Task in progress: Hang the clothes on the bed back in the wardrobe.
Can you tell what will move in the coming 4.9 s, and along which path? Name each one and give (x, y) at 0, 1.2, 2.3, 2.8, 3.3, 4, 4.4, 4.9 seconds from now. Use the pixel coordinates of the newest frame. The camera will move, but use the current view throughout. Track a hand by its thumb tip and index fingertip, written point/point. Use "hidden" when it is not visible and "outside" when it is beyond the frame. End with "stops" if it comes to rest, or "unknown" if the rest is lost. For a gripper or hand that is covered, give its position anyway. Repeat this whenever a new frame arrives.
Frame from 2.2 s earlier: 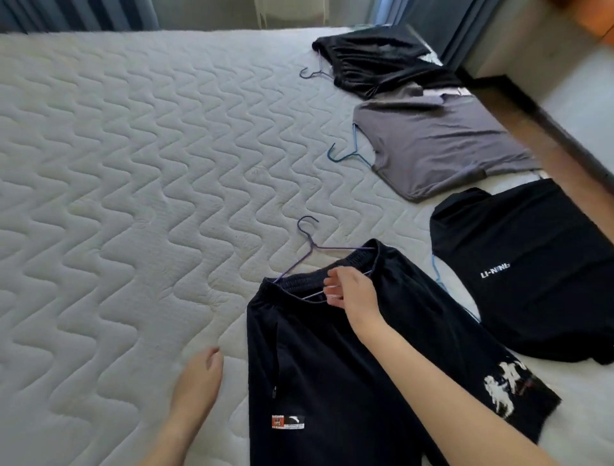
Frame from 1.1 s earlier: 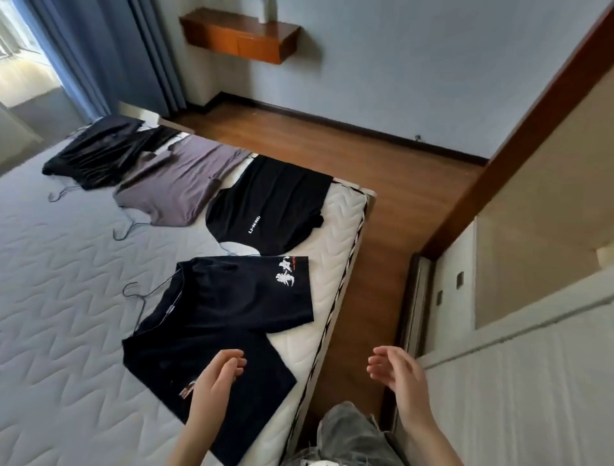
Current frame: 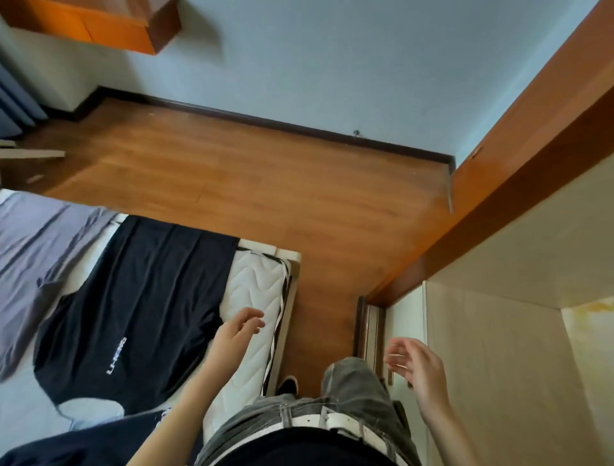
gray-purple T-shirt on blue hanger: (34, 259) (34, 259) (34, 259) (34, 259) (34, 259) (34, 259) outside outside
left hand: (255, 322)/(266, 320) (214, 89)/(222, 88) (93, 107)/(89, 103) outside outside outside outside outside
right hand: (405, 344)/(390, 346) (296, 62)/(292, 69) (61, 56)/(65, 61) outside outside outside outside outside

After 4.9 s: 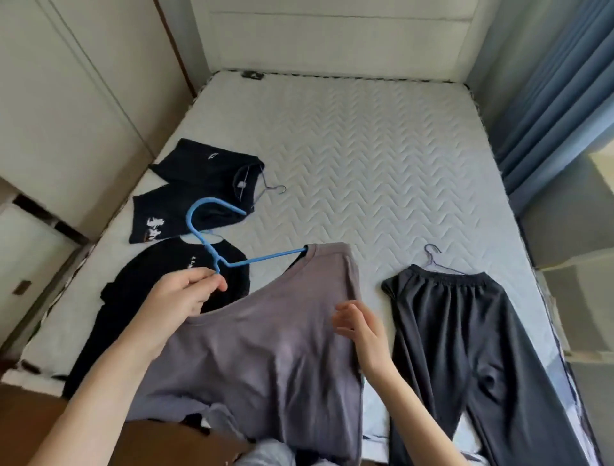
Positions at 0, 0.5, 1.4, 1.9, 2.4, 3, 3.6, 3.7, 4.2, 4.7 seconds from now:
gray-purple T-shirt on blue hanger: (273, 370) (168, 455) outside outside outside outside (81, 199) (97, 206) (119, 222) (120, 218)
black Li-Ning T-shirt on blue hanger: (144, 279) (144, 279) (144, 279) (144, 279) (144, 279) (144, 279) (144, 279) (144, 279) (209, 364) (196, 353)
left hand: (217, 276)/(225, 293) outside outside outside outside outside (63, 165)/(66, 170) (92, 171)/(94, 175) (134, 184)/(135, 188) (128, 179)/(130, 182)
right hand: (345, 310)/(333, 314) (237, 387)/(227, 399) outside outside outside outside (154, 226)/(156, 222) (174, 230)/(178, 228) (200, 229)/(197, 234) (184, 230)/(176, 231)

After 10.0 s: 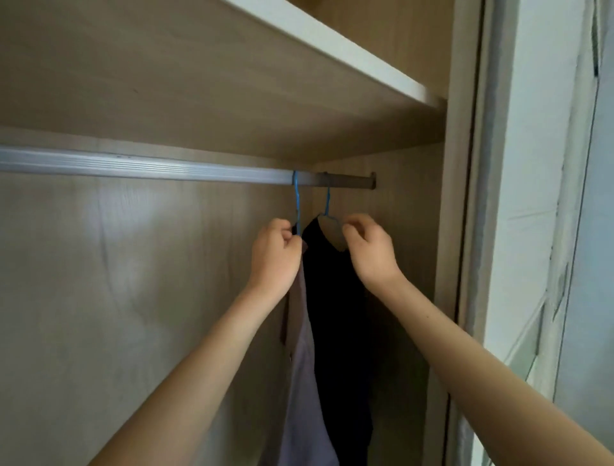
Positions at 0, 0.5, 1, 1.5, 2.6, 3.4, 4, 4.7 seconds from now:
gray-purple T-shirt on blue hanger: (300, 394) (302, 437) (302, 437) hidden hidden hidden hidden hidden
black Li-Ning T-shirt on blue hanger: (341, 356) (353, 396) (353, 396) hidden hidden hidden hidden hidden
left hand: (293, 239)/(291, 230) outside outside unknown
right hand: (350, 222)/(344, 216) outside unknown

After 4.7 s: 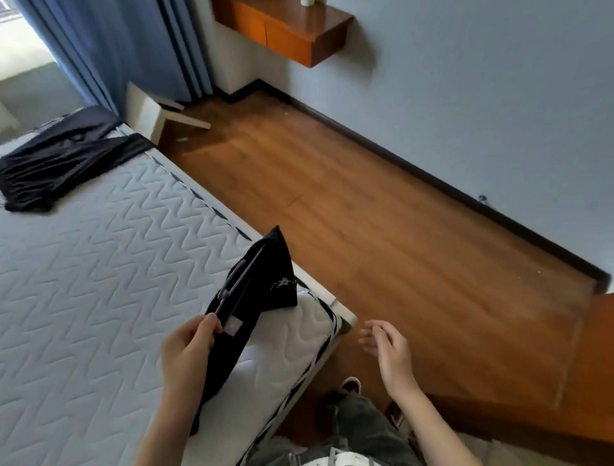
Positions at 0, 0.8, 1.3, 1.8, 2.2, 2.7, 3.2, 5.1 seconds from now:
dark printed shorts on purple hanger: (245, 307) (323, 179) (327, 112) (276, 100) (223, 85) (208, 85) (168, 97) (143, 131)
black trousers on purple hanger: (67, 159) (67, 159) (67, 159) (67, 159) (67, 159) (67, 159) (67, 159) (67, 113)
left hand: (214, 318)/(218, 336) (334, 132)/(342, 137) (323, 66)/(333, 70) (274, 54)/(284, 51) (214, 37)/(222, 36) (188, 34)/(192, 28) (137, 44)/(137, 38) (101, 80)/(105, 86)
right hand: (375, 329)/(363, 328) (441, 140)/(432, 143) (387, 61)/(381, 65) (301, 28)/(297, 33) (257, 13)/(255, 18) (180, 7)/(180, 11) (117, 23)/(118, 26) (10, 86)/(15, 81)

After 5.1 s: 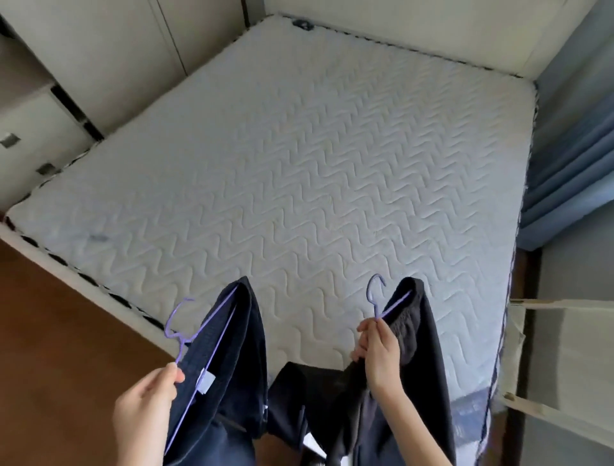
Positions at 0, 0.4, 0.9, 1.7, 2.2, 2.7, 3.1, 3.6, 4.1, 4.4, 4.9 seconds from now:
dark printed shorts on purple hanger: (219, 394) outside outside outside outside outside outside outside outside outside outside
black trousers on purple hanger: (384, 404) outside outside outside outside outside outside outside outside outside outside
left hand: (172, 369)/(179, 372) outside outside outside outside outside outside outside outside outside outside
right hand: (371, 326)/(360, 332) outside outside outside outside outside outside outside outside outside outside

